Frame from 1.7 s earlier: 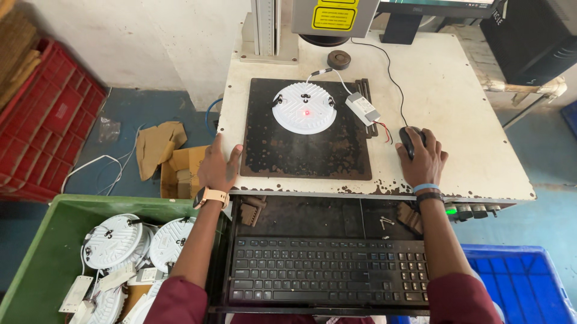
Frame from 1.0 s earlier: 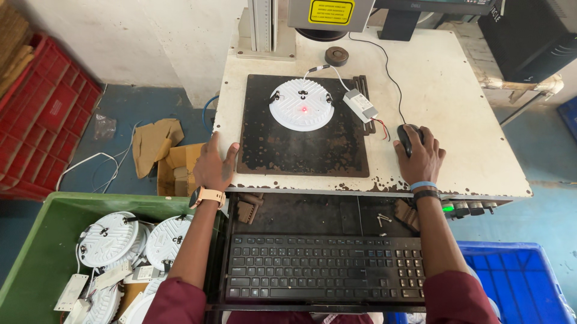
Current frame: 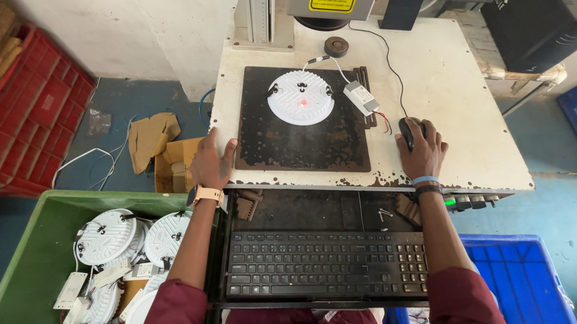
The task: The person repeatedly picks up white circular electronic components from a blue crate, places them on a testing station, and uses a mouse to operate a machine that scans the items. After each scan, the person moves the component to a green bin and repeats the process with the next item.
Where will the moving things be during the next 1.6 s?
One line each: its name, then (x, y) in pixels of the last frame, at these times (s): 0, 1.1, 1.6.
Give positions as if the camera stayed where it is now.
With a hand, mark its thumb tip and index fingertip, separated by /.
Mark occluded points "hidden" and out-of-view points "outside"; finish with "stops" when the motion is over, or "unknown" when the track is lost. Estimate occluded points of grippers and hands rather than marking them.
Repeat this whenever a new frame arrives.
white round LED light with driver: (300, 97) (300, 97) (295, 117)
left hand: (235, 141)/(213, 129) (243, 137)/(221, 122) (322, 175)/(305, 135)

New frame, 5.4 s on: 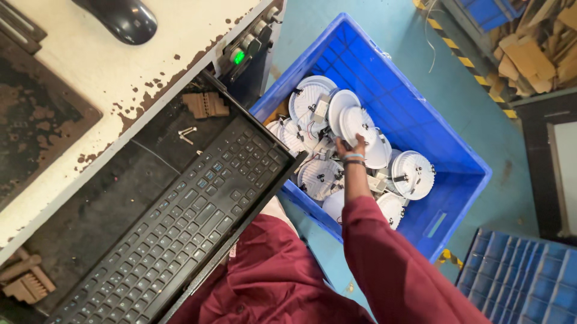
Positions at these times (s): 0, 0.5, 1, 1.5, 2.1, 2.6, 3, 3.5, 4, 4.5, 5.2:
white round LED light with driver: (358, 128) (398, 133) (98, 37) outside outside outside outside outside outside stops
right hand: (361, 124)/(352, 123) (414, 147)/(417, 138) (175, 35)/outside (34, 101)/(30, 51) (19, 76)/outside (13, 76)/outside (16, 75)/outside (126, 108)/(125, 93) (237, 192)/(233, 175) (130, 5)/outside (130, 6)/outside

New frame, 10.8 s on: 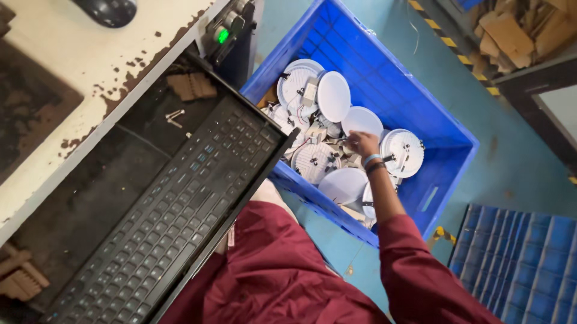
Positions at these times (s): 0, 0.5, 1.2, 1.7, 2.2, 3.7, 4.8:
white round LED light with driver: (334, 96) (336, 94) outside outside outside outside outside
right hand: (348, 124)/(345, 127) (337, 97)/(335, 104) (235, 37)/(302, 16) (77, 112)/(84, 117) outside outside outside

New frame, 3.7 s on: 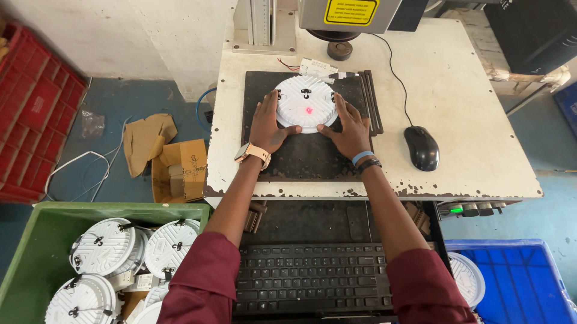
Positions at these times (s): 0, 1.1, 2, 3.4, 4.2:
left hand: (303, 132)/(273, 90) (304, 134)/(273, 91) (252, 130)/(221, 110) (235, 145)/(204, 136) (235, 146)/(205, 135)
right hand: (317, 129)/(337, 94) (319, 129)/(340, 94) (366, 263)/(375, 267) (399, 139)/(406, 125) (401, 140)/(408, 125)

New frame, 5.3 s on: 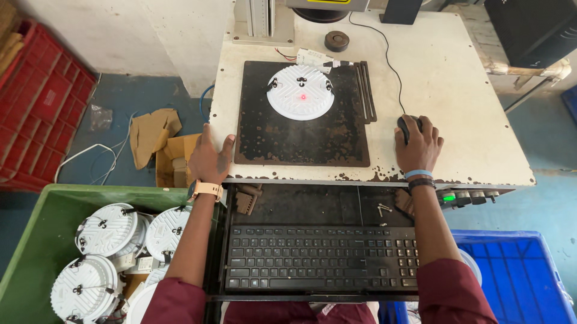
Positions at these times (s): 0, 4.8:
right hand: (397, 132)/(405, 118) outside

